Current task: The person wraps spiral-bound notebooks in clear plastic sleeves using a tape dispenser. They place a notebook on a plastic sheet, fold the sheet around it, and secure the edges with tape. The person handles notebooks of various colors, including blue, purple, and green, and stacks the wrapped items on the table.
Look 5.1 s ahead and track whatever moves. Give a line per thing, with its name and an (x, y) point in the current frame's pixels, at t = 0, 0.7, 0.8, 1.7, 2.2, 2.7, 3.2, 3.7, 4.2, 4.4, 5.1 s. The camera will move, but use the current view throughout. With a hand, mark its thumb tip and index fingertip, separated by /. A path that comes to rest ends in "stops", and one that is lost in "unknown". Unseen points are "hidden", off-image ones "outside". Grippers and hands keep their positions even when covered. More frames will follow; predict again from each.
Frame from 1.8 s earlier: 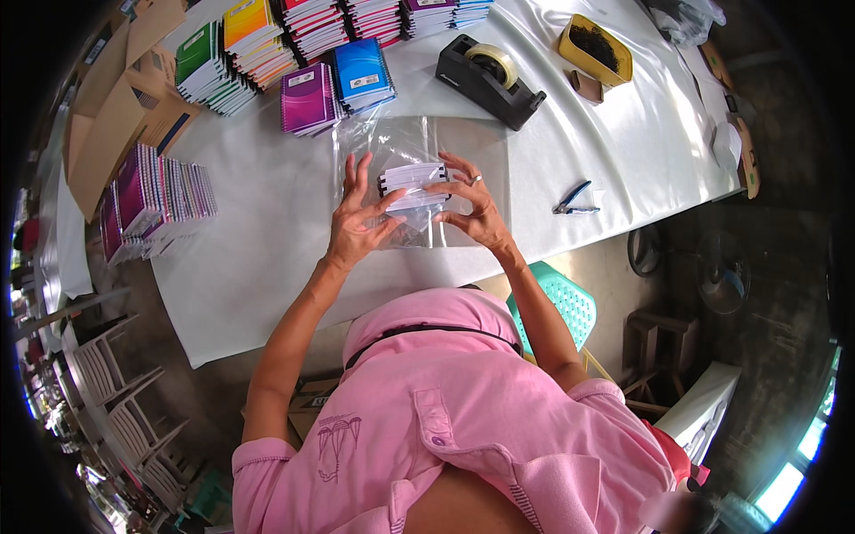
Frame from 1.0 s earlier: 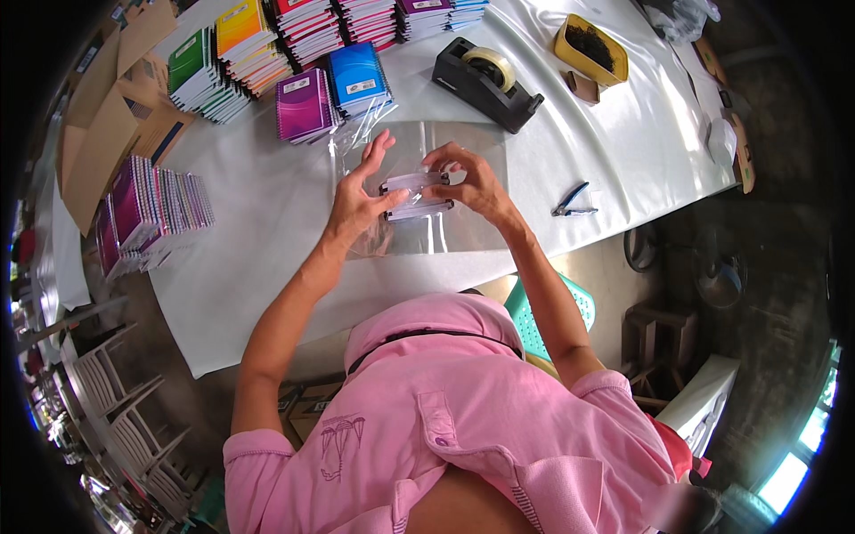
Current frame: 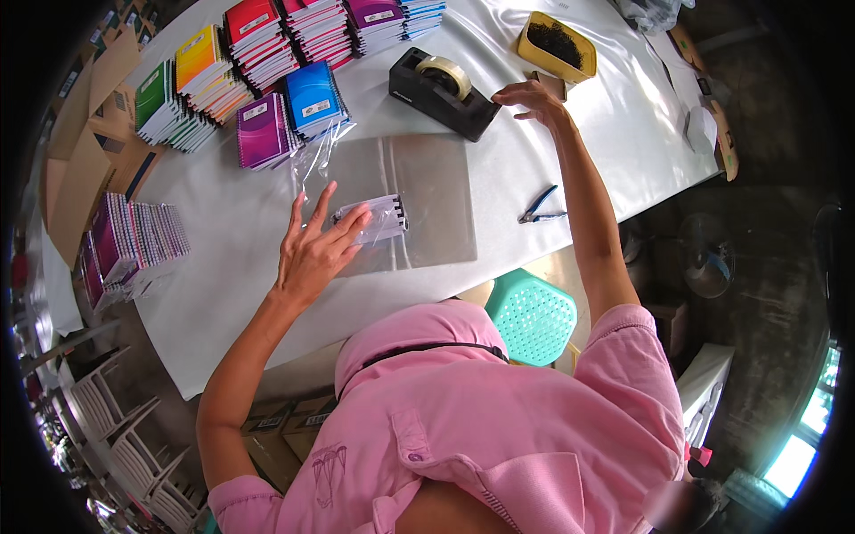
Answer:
plastic-wrapped notebook bundle with purple cover: (371, 220) (374, 218) (374, 218) (398, 246) (202, 180) (79, 256) (81, 264) stops
purple spiral notebook: (375, 12) (375, 12) (375, 12) (375, 12) (375, 12) (375, 12) (375, 12) (375, 12) (375, 12) (375, 12) (393, 5)
left hand: (349, 249)/(369, 213) (349, 247)/(370, 212) (351, 246)/(369, 213) (367, 228)/(378, 201) (373, 229)/(369, 203) (371, 216)/(363, 198) (397, 232)/(389, 205) (394, 234)/(404, 206) (409, 225)/(406, 195) (418, 217)/(417, 183) (429, 213)/(425, 175)
right hand: (494, 100)/(493, 96) (494, 143)/(494, 146) (425, 187)/(426, 199) (426, 224)/(403, 246) (205, 175)/(213, 170) (64, 261)/(81, 242) (354, 204)/(365, 194) (383, 198)/(387, 176) (415, 201)/(407, 184) (453, 212)/(447, 191) (408, 7)/outside

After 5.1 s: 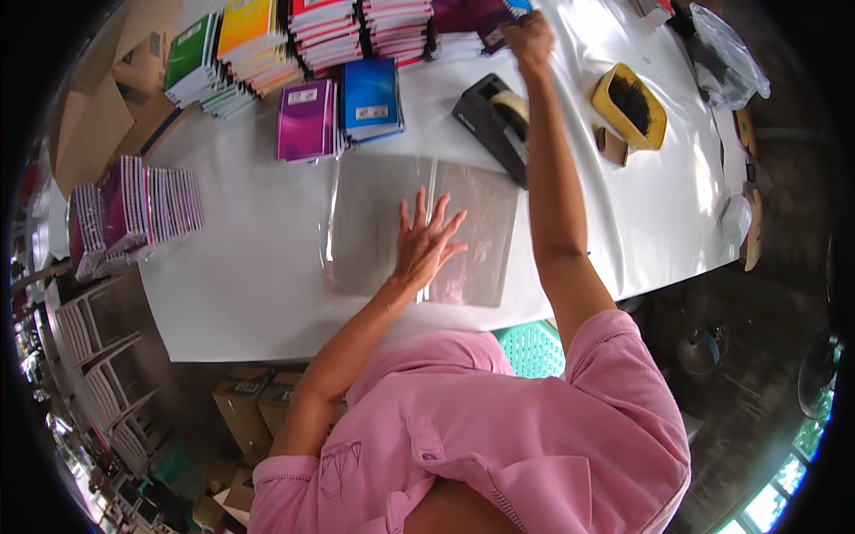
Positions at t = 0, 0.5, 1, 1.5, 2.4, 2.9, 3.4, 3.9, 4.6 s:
purple spiral notebook: (478, 16) (426, 234) (417, 225) (417, 225) hidden hidden hidden hidden hidden
blue spiral notebook: (370, 95) (370, 95) (369, 90) (447, 227) (458, 232) stops
purple spiral notebook: (306, 120) (306, 120) (306, 119) (327, 179) (406, 224) (406, 224) hidden hidden hidden
pink spiral notebook: outside outside outside outside outside (438, 226) (440, 233) (448, 241) (448, 241)
red spiral notebook: (318, 4) (318, 4) (318, 4) hidden hidden hidden (399, 216) stops
yellow spiral notebook: (248, 23) (248, 23) (248, 23) (248, 23) (248, 23) (248, 23) (248, 23) (224, 23) (405, 228)
green spiral notebook: (188, 51) (188, 51) (188, 51) (188, 51) (188, 51) (188, 51) (188, 51) (195, 46) (361, 207)
left hand: (460, 248)/(466, 211) (372, 251)/(358, 223) (297, 121)/(276, 126) (318, 189)/(330, 176) outside outside (384, 240)/(421, 253) (193, 52)/(174, 56) (343, 213)/(328, 172)
right hand: (492, 21)/(517, 18) (412, 213)/(400, 192) (380, 97)/(407, 78) (457, 234)/(475, 229) (463, 1)/outside (451, 243)/(467, 231) (467, 240)/(467, 244) (242, 54)/(235, 39) (442, 186)/(429, 194)

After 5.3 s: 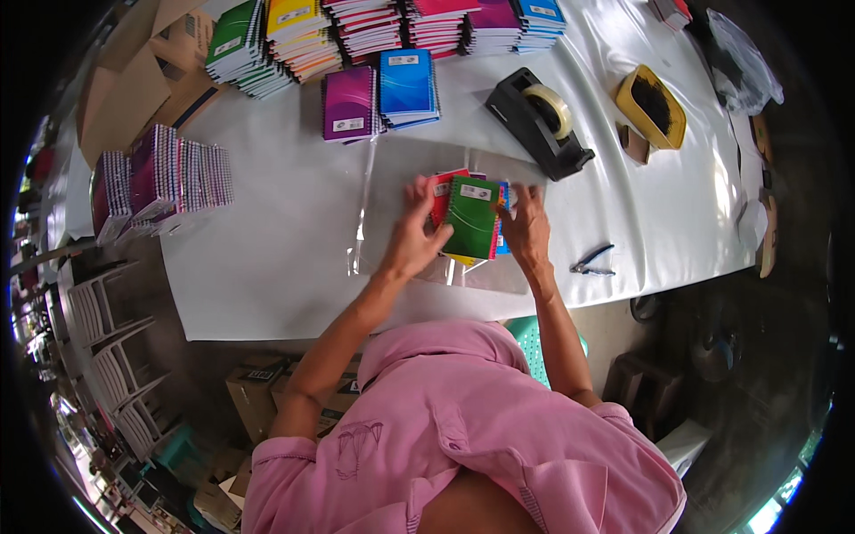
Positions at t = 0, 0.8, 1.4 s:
purple spiral notebook: (349, 104) (318, 97) (340, 121)
left hand: (444, 223)/(424, 174) (308, 112)/(277, 82) (319, 144)/(313, 78)
right hand: (492, 207)/(508, 191) (431, 93)/(462, 78) (413, 91)/(439, 93)

